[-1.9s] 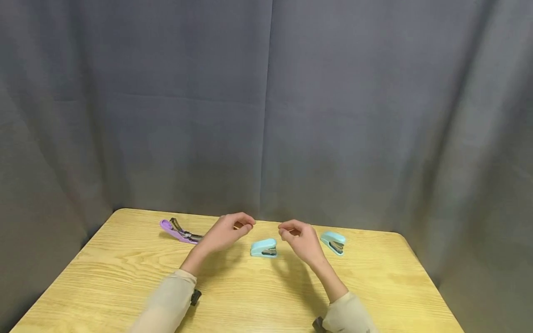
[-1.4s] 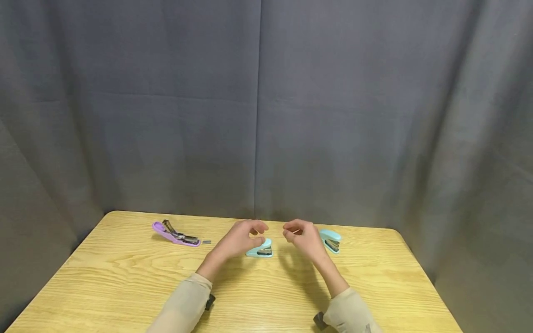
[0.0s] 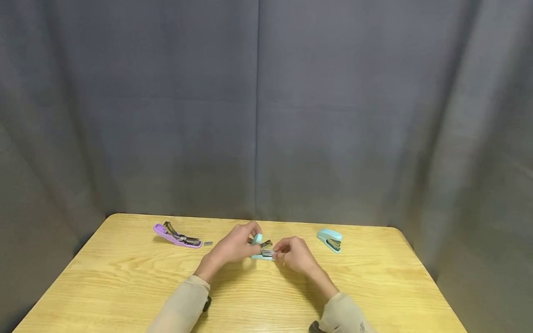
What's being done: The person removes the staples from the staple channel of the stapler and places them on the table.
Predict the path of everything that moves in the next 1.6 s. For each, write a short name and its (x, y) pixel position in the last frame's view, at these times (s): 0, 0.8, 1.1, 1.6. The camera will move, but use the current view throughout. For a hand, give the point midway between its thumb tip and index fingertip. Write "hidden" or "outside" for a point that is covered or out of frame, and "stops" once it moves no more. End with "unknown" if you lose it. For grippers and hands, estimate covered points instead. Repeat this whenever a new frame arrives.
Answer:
left hand: (261, 238) (243, 237) stops

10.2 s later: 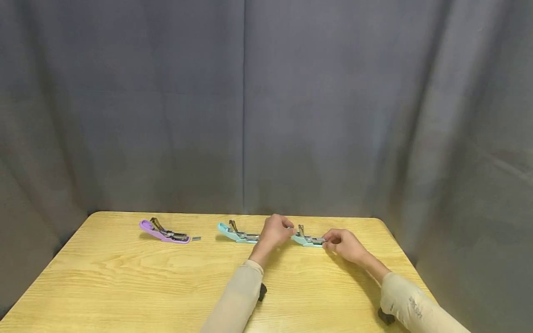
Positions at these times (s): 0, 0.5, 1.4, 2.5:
right hand: (321, 240) (314, 235) (316, 238) (320, 228)

